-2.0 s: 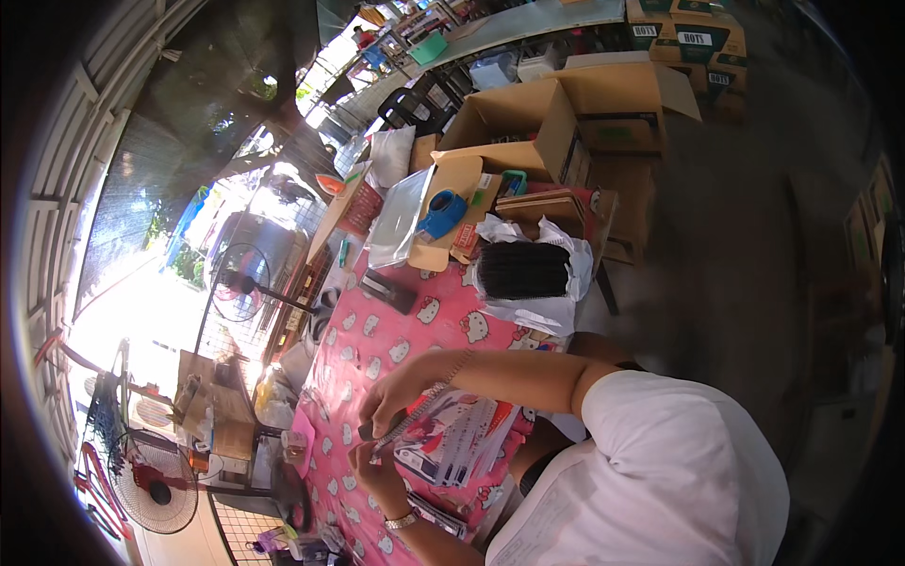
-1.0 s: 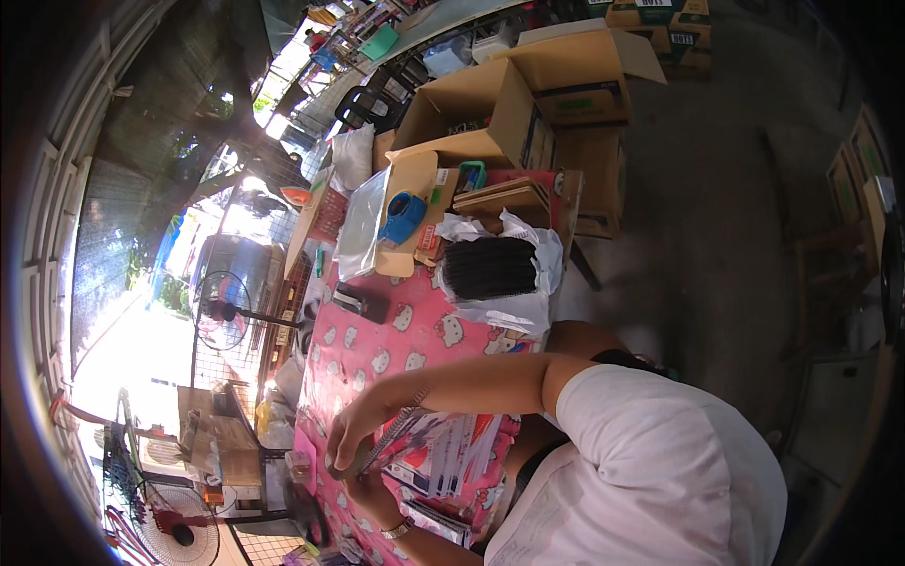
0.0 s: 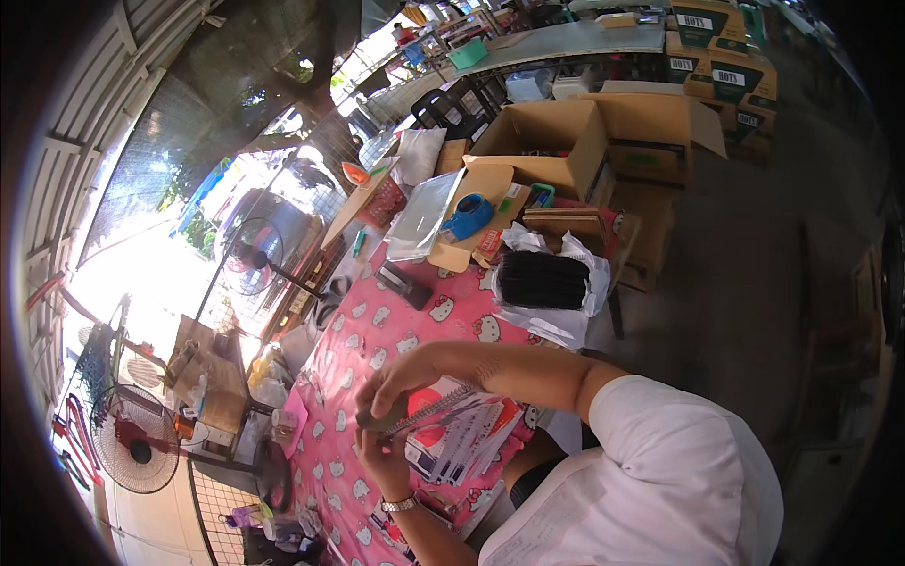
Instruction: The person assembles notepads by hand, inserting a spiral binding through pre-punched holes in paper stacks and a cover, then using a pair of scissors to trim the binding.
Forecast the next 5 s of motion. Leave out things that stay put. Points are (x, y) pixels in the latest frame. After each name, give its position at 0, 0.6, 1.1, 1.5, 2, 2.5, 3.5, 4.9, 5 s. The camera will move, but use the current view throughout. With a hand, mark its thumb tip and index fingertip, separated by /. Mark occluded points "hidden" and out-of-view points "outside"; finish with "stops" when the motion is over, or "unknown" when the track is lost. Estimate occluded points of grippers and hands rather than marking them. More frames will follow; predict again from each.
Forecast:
notepad with red and white illustrated cover: (430, 415) (438, 391) (427, 395) (424, 408) (427, 374) (427, 373) (425, 369) (332, 483) (339, 510)
dark green rubber grip pad: (380, 410) (458, 337) (481, 358) stops
black spiral binding coil: (440, 406) (389, 388) (383, 392) (390, 381) (397, 365) (400, 363) (395, 358) (314, 439) (320, 504)
left hand: (407, 433)/(384, 421) (366, 430)/(363, 432) (357, 441)/(359, 440) (364, 439)/(372, 441) (381, 445)/(385, 446) (375, 444)/(386, 454) (383, 445)/(388, 443) (336, 532)/(334, 529) (334, 547)/(330, 545)
right hand: (372, 414)/(373, 420) (444, 347)/(453, 330) (490, 374)/(485, 349) (428, 392)/(408, 368) (387, 440)/(384, 435) (384, 435)/(379, 427) (372, 429)/(379, 422) (448, 315)/(441, 303) (509, 281)/(505, 270)

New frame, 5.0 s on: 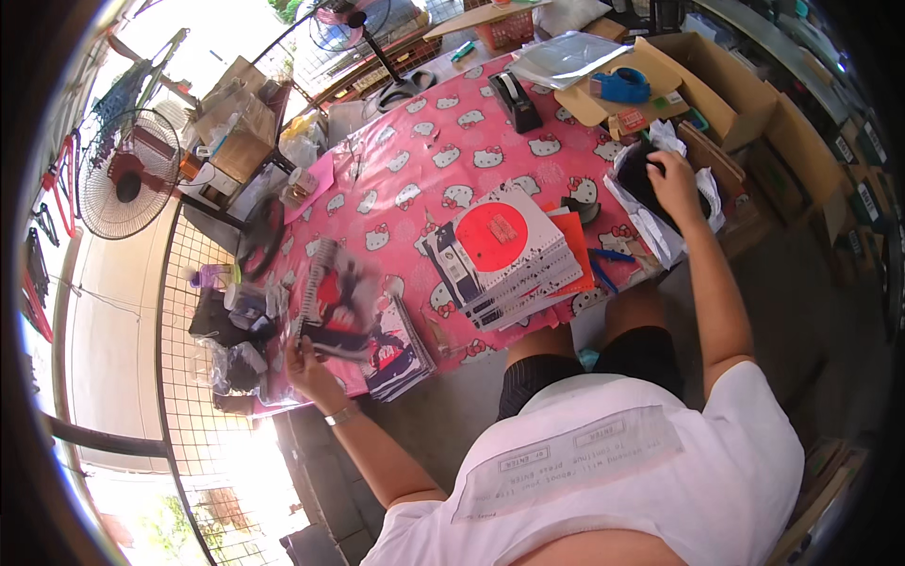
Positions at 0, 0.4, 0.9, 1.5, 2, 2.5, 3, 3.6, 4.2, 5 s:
notepad with red and white illustrated cover: (337, 300) (394, 349) (385, 334) stops
notepad with red and white illustrated cover: (492, 241) (492, 241) (503, 241) (503, 232) (482, 223) (488, 210) (494, 219) (493, 234) (496, 217) (488, 222)
dark green rubber grip pad: (581, 211) (581, 211) (581, 211) (581, 211) hidden hidden hidden (572, 210) (560, 196) (532, 189)
black spiral binding coil: hidden hidden (668, 152) (620, 178) (552, 216) (549, 195) (531, 203) (594, 226) (601, 221) (561, 216)
left hand: (302, 341)/(299, 336) (364, 309)/(363, 300) (509, 286)/(518, 260) (498, 218)/(490, 205) (497, 212)/(494, 199) (501, 208)/(497, 192) (500, 215)/(500, 198) (497, 239)/(471, 224) (509, 231)/(484, 213) (507, 234)/(482, 211)
right hand: (650, 166)/(652, 153) (654, 188)/(661, 178) (668, 161)/(672, 156) (527, 247)/(528, 202) (536, 198)/(517, 189) (528, 199)/(520, 184) (528, 202)/(511, 185) (557, 201)/(561, 193) (565, 202)/(542, 182) (544, 205)/(522, 200)

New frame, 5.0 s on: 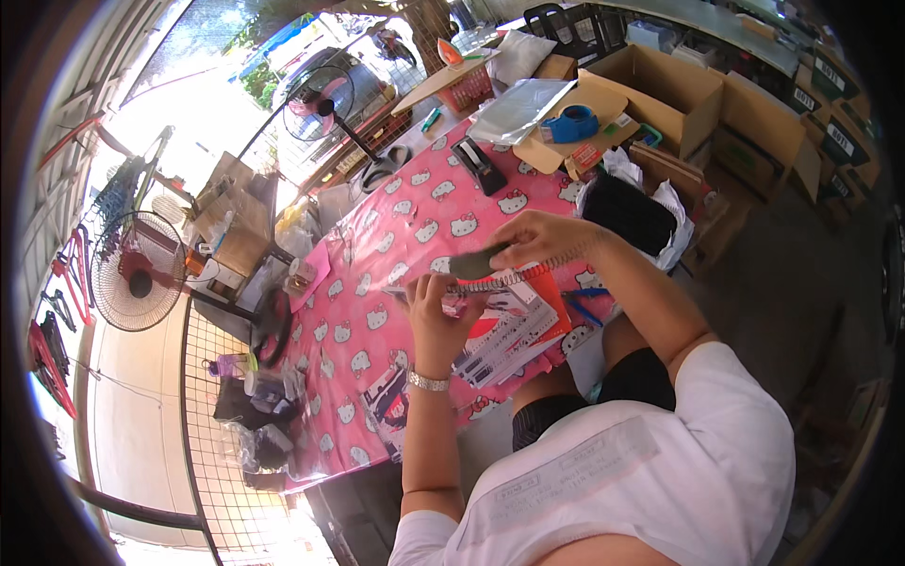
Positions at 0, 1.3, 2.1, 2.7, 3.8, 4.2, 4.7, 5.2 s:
notepad with red and white illustrated cover: (455, 293) (470, 293) (470, 292) (475, 291) (448, 284) (454, 272) (453, 269) (384, 332)
dark green rubber grip pad: (477, 262) (452, 264) (430, 269) (420, 268) (529, 257) (552, 254) stops
blue-handled cutters: (583, 301) (583, 301) (583, 301) hidden (523, 285) (450, 322) (444, 324) (530, 270)
black spiral binding coil: (518, 275) (495, 273) (485, 272) (484, 270) (426, 257) (437, 253) (435, 253) (370, 278)
left hand: (479, 298)/(452, 283) (454, 298)/(436, 286) (431, 300)/(419, 294) (436, 291)/(419, 287) (417, 292)/(415, 290) (417, 294)/(420, 296) (421, 305)/(421, 299) (364, 385)/(360, 379)
right hand: (499, 269)/(483, 267) (463, 267)/(448, 263) (439, 272)/(425, 270) (426, 259)/(415, 261) (538, 303)/(534, 259) (468, 337)/(452, 291) (462, 335)/(443, 294) (531, 283)/(522, 256)

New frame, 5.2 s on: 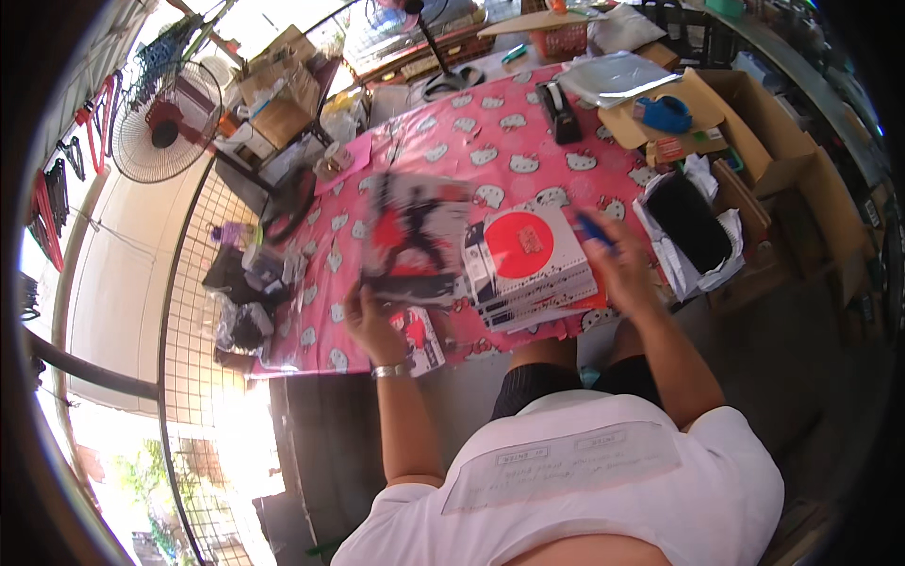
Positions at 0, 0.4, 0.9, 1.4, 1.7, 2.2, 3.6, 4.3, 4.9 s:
notepad with red and white illustrated cover: (417, 241) (398, 333) (449, 343) stops
notepad with red and white illustrated cover: (520, 246) (520, 246) (520, 246) (517, 252) (501, 228) (502, 211) (497, 230) (503, 227) (502, 214)
blue-handled cutters: (595, 232) (628, 284) stops
black spiral binding coil: (421, 178) (366, 326) (372, 334) (372, 334) hidden hidden hidden hidden hidden
black spiral binding coil: hidden hidden hidden (665, 186) (657, 190) hidden hidden (568, 212) (566, 199)
left hand: (371, 291)/(370, 283) (377, 355)/(368, 353) (535, 287)/(539, 273) (540, 286)/(546, 270) (502, 246)/(511, 233) (500, 195)/(502, 178) (523, 231)/(521, 216) (534, 220)/(524, 209) (534, 209)/(528, 195)
right hand: (590, 246)/(589, 215) (635, 258)/(639, 240) (668, 207)/(671, 204) (661, 184)/(665, 177) (651, 187)/(648, 175) (540, 201)/(556, 172) (560, 250)/(572, 205) (574, 218)/(555, 201) (564, 201)/(557, 188)

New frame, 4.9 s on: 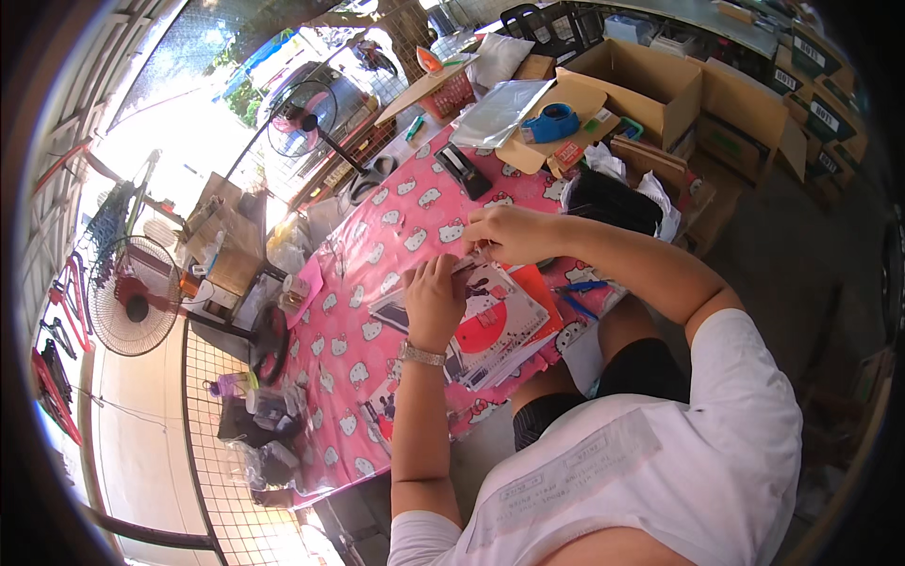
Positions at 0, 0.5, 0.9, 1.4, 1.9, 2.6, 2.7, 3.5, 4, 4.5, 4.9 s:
notepad with red and white illustrated cover: (441, 289) (451, 294) (464, 292) (456, 298) (458, 306) (468, 305) (468, 307) (477, 309) (487, 305) (479, 299) (442, 285)
dark green rubber grip pad: (546, 262) (546, 262) (546, 262) (500, 239) (495, 281) (461, 277) (461, 270) (439, 275) (443, 275) (474, 249) (568, 257)
black spiral binding coil: (481, 255) (498, 257) (544, 263) (557, 276) (534, 291) (513, 283) (521, 285) (493, 275) (499, 274) (465, 276) (413, 267)
left hand: (462, 274)/(452, 265) (467, 290)/(445, 288) (481, 302)/(460, 290) (485, 311)/(458, 298) (483, 314)/(458, 304) (456, 314)/(438, 301) (451, 314)/(435, 301) (425, 313)/(417, 307) (433, 309)/(423, 302) (424, 309)/(413, 304) (399, 314)/(402, 315)
right hand: (479, 258)/(470, 249) (486, 270)/(478, 262) (518, 223)/(530, 223) (494, 242)/(477, 242) (497, 284)/(474, 286) (465, 292)/(448, 290) (461, 286)/(439, 285) (442, 278)/(422, 282) (434, 287)/(421, 286) (459, 257)/(459, 252) (581, 306)/(575, 280)

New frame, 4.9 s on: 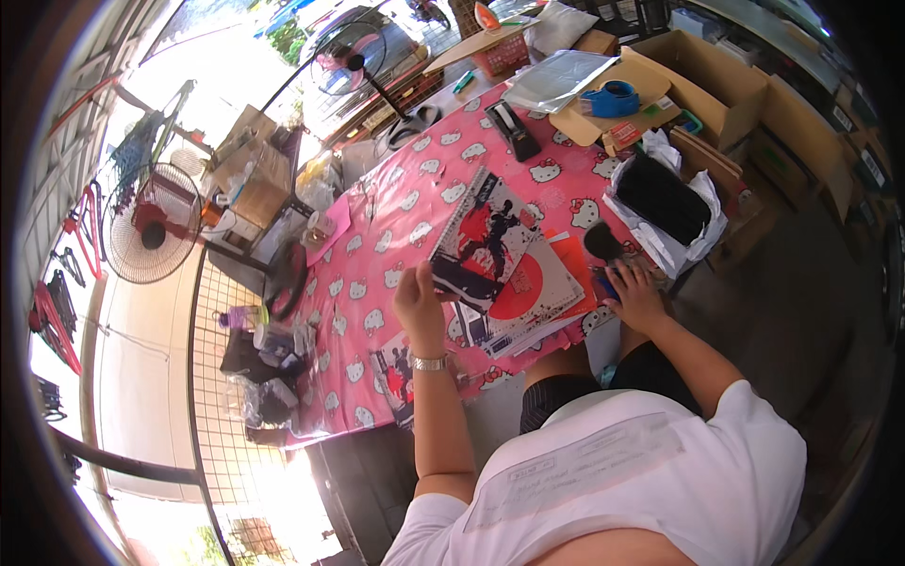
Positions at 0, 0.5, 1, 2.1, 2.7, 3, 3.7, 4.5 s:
notepad with red and white illustrated cover: (484, 241) (498, 236) (498, 237) (417, 361) stops
notepad with red and white illustrated cover: (518, 290) (518, 290) (518, 290) (518, 290) (515, 265) (515, 265) (510, 262) (506, 257)
blue-handled cutters: (607, 283) (500, 285) (492, 295) (636, 278) stops
black spiral binding coil: (455, 216) (475, 217) (475, 222) (400, 341) hidden hidden hidden hidden
left hand: (432, 263)/(435, 265) (447, 265)/(450, 269) (452, 282)/(453, 280) (529, 314)/(538, 294) (525, 300)/(525, 286) (525, 301)/(524, 287) (516, 282)/(516, 271) (489, 252)/(485, 244)
right hand: (614, 289)/(614, 261) (506, 310)/(495, 258) (502, 317)/(486, 284) (639, 199)/(646, 190) (645, 160)/(635, 156) (594, 242)/(583, 237) (562, 280)/(563, 266) (565, 250)/(558, 221)

